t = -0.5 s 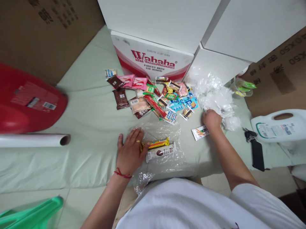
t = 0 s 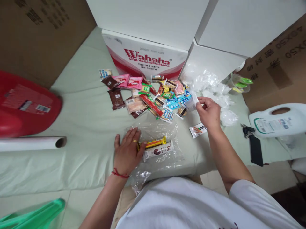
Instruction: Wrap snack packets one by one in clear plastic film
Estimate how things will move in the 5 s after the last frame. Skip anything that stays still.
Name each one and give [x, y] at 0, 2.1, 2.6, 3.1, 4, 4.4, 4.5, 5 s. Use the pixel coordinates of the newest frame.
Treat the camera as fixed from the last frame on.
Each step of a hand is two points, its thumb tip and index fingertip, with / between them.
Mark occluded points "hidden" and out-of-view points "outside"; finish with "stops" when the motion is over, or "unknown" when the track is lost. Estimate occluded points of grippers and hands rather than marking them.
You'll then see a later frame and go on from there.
long red snack bar: [152, 106] [152, 106] [152, 106] [152, 105] [155, 144] [150, 148] [148, 148] [150, 146]
plain white snack packet: [192, 102] [178, 113] stops
left hand: [144, 141]/[141, 131] [143, 141]/[141, 131] [142, 140]/[141, 131] [143, 141]/[143, 131] [138, 142]/[141, 132] [133, 147]/[117, 129] [133, 147]/[123, 129] [109, 156]/[115, 157]

